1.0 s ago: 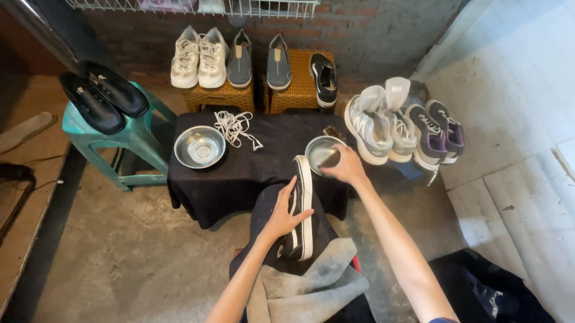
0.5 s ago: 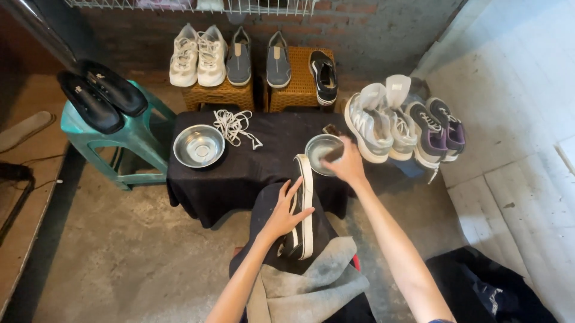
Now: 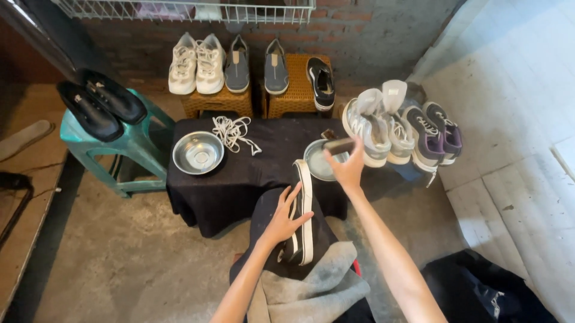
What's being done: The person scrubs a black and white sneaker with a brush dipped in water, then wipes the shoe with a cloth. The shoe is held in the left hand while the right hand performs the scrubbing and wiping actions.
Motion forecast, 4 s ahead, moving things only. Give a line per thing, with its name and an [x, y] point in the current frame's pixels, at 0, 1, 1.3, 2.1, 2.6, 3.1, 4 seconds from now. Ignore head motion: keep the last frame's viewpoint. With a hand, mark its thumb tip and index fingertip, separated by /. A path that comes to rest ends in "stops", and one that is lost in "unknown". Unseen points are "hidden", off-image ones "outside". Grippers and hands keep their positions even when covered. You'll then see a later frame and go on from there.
brown scrubbing brush: [340, 146] [333, 155] [312, 176] [311, 184] [373, 231] [346, 209] [310, 180]
right hand: [321, 154]/[349, 134] [320, 170]/[337, 144] [312, 196]/[307, 160] [311, 204]/[301, 171] [350, 244]/[333, 202] [364, 216]/[362, 207] [313, 206]/[302, 168]

